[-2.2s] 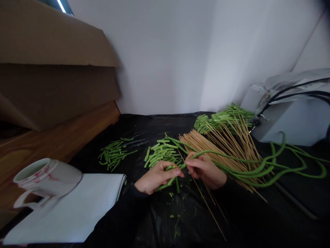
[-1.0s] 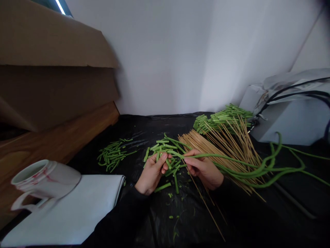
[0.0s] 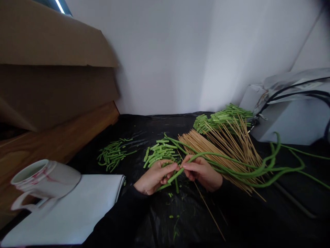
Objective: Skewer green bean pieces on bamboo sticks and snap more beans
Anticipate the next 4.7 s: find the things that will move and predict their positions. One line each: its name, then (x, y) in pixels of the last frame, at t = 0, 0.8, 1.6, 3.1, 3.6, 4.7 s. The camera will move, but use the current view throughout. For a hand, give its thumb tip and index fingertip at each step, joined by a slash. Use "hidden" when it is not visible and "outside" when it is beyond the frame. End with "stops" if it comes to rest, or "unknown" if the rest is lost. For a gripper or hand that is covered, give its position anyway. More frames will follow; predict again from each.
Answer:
left hand: (179, 164)/(178, 173) (179, 167)/(172, 169) (160, 149)/(161, 153) (173, 159)/(172, 161) (169, 156)/(164, 156) (179, 165)/(178, 169)
right hand: (182, 165)/(184, 169) (191, 152)/(193, 155) (181, 163)/(185, 168) (189, 152)/(193, 161) (178, 166)/(183, 173) (196, 148)/(197, 150)

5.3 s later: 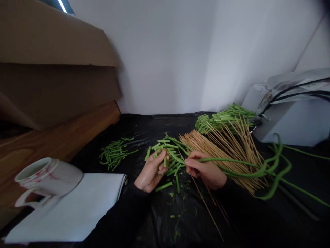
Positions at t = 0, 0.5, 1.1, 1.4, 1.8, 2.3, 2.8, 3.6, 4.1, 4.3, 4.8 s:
long green bean: (235, 161) (235, 157) (233, 161) (230, 158) (231, 159) (233, 157) (233, 156) (232, 157) (230, 159) (227, 159) (228, 156)
left hand: (168, 152)/(167, 155) (158, 146)/(156, 148) (187, 181)/(183, 180) (180, 165)/(178, 167) (175, 159)/(173, 163) (167, 151)/(164, 154) (153, 144)/(150, 138) (183, 173)/(185, 167) (176, 160)/(182, 172) (181, 170)/(186, 180) (179, 165)/(177, 167)
right hand: (185, 160)/(190, 166) (190, 160)/(198, 164) (185, 169)/(191, 171) (194, 152)/(198, 157) (192, 155)/(195, 159) (185, 164)/(187, 165) (186, 164)/(189, 165) (185, 165)/(188, 165) (192, 154)/(196, 159) (189, 158)/(192, 162) (190, 157)/(194, 161)

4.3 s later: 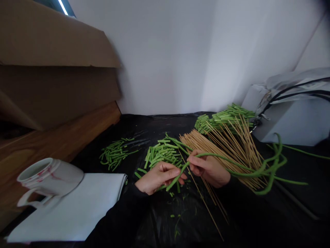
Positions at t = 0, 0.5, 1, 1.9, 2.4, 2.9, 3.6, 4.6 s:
long green bean: (227, 158) (227, 156) (224, 157) (214, 151) (216, 155) (208, 155) (172, 125) (205, 146)
left hand: (181, 170)/(186, 179) (179, 165)/(177, 166) (165, 149)/(168, 154) (183, 175)/(181, 178) (169, 157)/(167, 155) (173, 158)/(174, 163) (171, 158)/(170, 162) (176, 162)/(173, 163)
right hand: (188, 157)/(192, 162) (190, 157)/(194, 161) (181, 170)/(183, 170) (190, 154)/(191, 158) (187, 156)/(191, 163) (186, 158)/(189, 165) (189, 155)/(184, 157) (188, 157)/(188, 157)

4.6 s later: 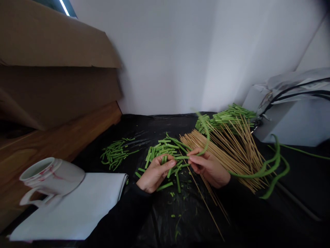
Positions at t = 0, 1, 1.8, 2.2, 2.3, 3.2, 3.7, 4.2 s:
long green bean: (206, 146) (207, 151) (191, 150) (191, 148) (196, 148) (202, 160) (202, 162) (204, 157)
left hand: (177, 162)/(174, 163) (171, 155)/(173, 164) (179, 163)/(183, 173) (185, 175)/(183, 176) (184, 173)/(181, 174) (174, 158)/(172, 158) (166, 153)/(168, 155) (183, 171)/(180, 171)
right hand: (189, 157)/(189, 157) (183, 168)/(182, 167) (188, 158)/(189, 163) (188, 159)/(190, 163) (190, 157)/(191, 159) (184, 164)/(185, 162) (180, 172)/(180, 171) (184, 167)/(185, 166)

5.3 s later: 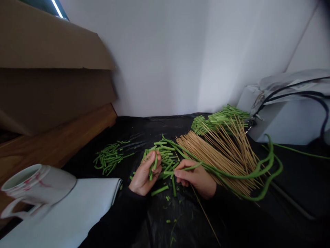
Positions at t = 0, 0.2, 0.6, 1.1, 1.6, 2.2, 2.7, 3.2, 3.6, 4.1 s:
long green bean: (186, 169) (186, 168) (186, 163) (182, 169) (177, 161) (169, 170) (173, 170) (176, 169) hidden hidden
left hand: (160, 153)/(160, 156) (163, 156)/(165, 159) (177, 170)/(173, 173) (181, 176)/(178, 181) (168, 161)/(165, 165) (159, 150)/(159, 158) (177, 173)/(174, 178) (176, 168)/(174, 173) (152, 149)/(155, 150) (175, 169)/(176, 159)
right hand: (175, 171)/(177, 173) (176, 173)/(176, 173) (179, 166)/(180, 166) (182, 162)/(183, 165) (182, 162)/(185, 165) (176, 171)/(177, 171) (177, 175)/(176, 177) (178, 169)/(179, 179) (179, 164)/(177, 169) (179, 165)/(175, 166)

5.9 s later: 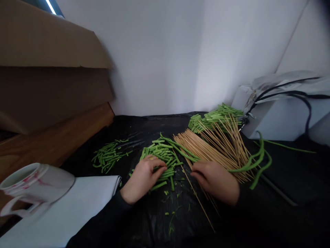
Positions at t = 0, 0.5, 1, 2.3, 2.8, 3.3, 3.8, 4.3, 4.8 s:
bamboo skewer: (198, 200) (195, 176) (198, 175) (185, 152) (183, 156) (183, 158) (184, 158) (183, 159) (183, 160)
short green bean piece: hidden hidden hidden (159, 159) (155, 151) (156, 152) stops
left hand: (167, 168)/(168, 169) (173, 170)/(174, 171) (171, 158)/(172, 157) (166, 159)/(165, 159) (156, 150)/(157, 148) (156, 150)/(157, 148) (157, 150)/(159, 148) (158, 151)/(159, 152) (158, 152)/(159, 153)
right hand: (191, 172)/(193, 176) (197, 175)/(196, 176) (215, 186)/(217, 192) (183, 153)/(178, 149) (180, 160)/(173, 152) (180, 161)/(173, 153) (180, 161)/(173, 153) (179, 161)/(173, 154) (180, 162)/(174, 157)

